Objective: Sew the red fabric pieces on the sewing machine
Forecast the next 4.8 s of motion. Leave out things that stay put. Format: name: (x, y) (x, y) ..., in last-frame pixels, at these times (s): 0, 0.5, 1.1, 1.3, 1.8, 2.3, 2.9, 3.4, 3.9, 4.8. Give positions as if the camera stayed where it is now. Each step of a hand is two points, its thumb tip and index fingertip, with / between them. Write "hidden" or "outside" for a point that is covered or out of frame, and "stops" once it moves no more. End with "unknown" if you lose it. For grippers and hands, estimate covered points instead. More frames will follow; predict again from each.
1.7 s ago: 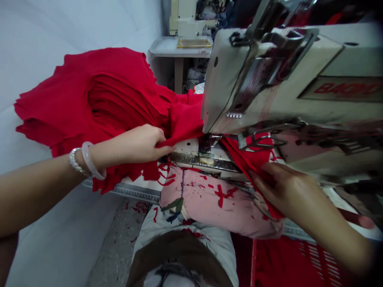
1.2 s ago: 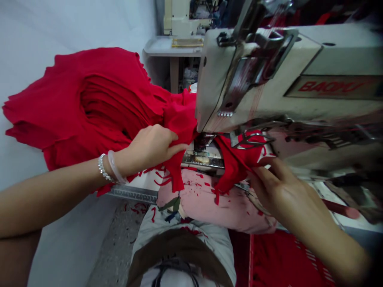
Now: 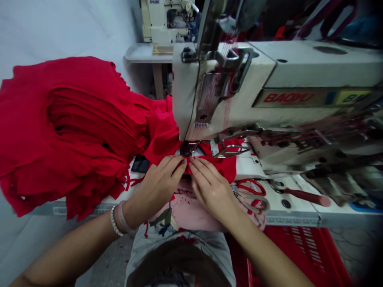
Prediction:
left hand: (177, 173)/(186, 162) (175, 174)/(186, 160) (177, 170)/(186, 158) (177, 169)/(186, 159) (173, 165)/(185, 158) (174, 163)/(185, 158) (162, 178)/(154, 173) (126, 133)/(137, 131) (175, 171)/(183, 159) (178, 175)/(188, 162)
right hand: (194, 177)/(188, 165) (195, 176)/(189, 162) (194, 172)/(189, 159) (193, 169)/(188, 157) (193, 167)/(187, 158) (195, 167)/(188, 158) (227, 191)/(229, 192) (189, 174)/(184, 166) (197, 173)/(190, 161) (193, 176)/(189, 162)

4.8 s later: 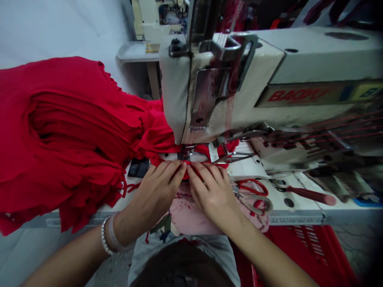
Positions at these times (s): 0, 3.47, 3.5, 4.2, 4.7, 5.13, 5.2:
left hand: (176, 180)/(185, 166) (154, 174)/(137, 175) (157, 180)/(139, 179) unknown

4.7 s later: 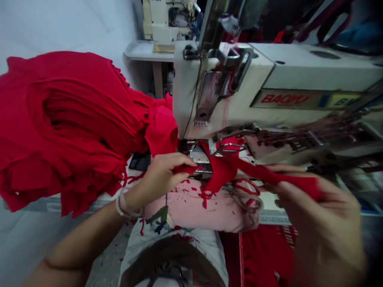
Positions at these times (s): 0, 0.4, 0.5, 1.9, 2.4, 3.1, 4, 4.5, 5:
left hand: (187, 166)/(191, 164) (171, 171)/(179, 160) (171, 173)/(180, 160) (173, 171)/(183, 160) (176, 164)/(183, 158) (119, 142)/(118, 141) (173, 170)/(181, 158) (173, 174)/(182, 164) (175, 176)/(182, 170)
right hand: (280, 183)/(269, 178) (194, 174)/(189, 160) (196, 174)/(190, 160) (190, 168)/(184, 157) (190, 164)/(184, 156) unknown

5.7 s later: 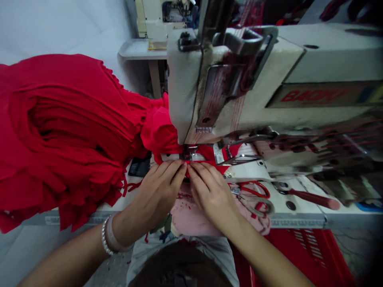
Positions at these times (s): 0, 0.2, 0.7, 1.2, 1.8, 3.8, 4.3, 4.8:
red fabric garment piece: hidden hidden hidden hidden hidden hidden (162, 134) (164, 146)
left hand: (177, 179)/(185, 165) (177, 181)/(185, 164) (178, 176)/(188, 167) (174, 170)/(186, 163) (175, 170)/(185, 162) unknown
right hand: (194, 180)/(188, 167) (194, 178)/(188, 164) (194, 172)/(186, 164) (198, 169)/(188, 162) (197, 171)/(189, 161) unknown

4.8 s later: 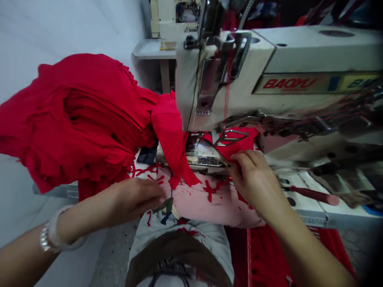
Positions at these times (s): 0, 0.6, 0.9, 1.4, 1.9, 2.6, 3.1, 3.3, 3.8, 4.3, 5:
red fabric garment piece: (171, 134) (169, 130) (170, 126) (170, 128) (169, 128) (169, 127) (170, 127) (171, 128) (169, 120) (168, 120) (168, 123)
left hand: (161, 192)/(171, 192) (147, 156)/(138, 152) (98, 93)/(114, 108) (189, 162)/(200, 156) (181, 165)/(188, 155) (179, 164)/(189, 153) (182, 160)/(189, 152) (180, 158)/(189, 154) (169, 148)/(171, 143) (118, 131)/(126, 128) (178, 163)/(188, 151)
right hand: (235, 165)/(228, 161) (235, 167)/(227, 165) (255, 182)/(246, 173) (205, 166)/(198, 158) (199, 168)/(193, 156) (199, 167)/(193, 155) (195, 159)/(191, 150) (196, 158)/(191, 151) (207, 169)/(201, 161) (256, 175)/(270, 150) (197, 163)/(193, 152)

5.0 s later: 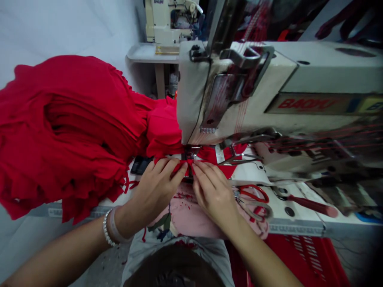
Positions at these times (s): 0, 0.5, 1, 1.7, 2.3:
right hand: (196, 177)/(192, 165) (194, 180)/(190, 168) (196, 177)/(191, 164) (194, 169)/(188, 162) (199, 171)/(190, 163)

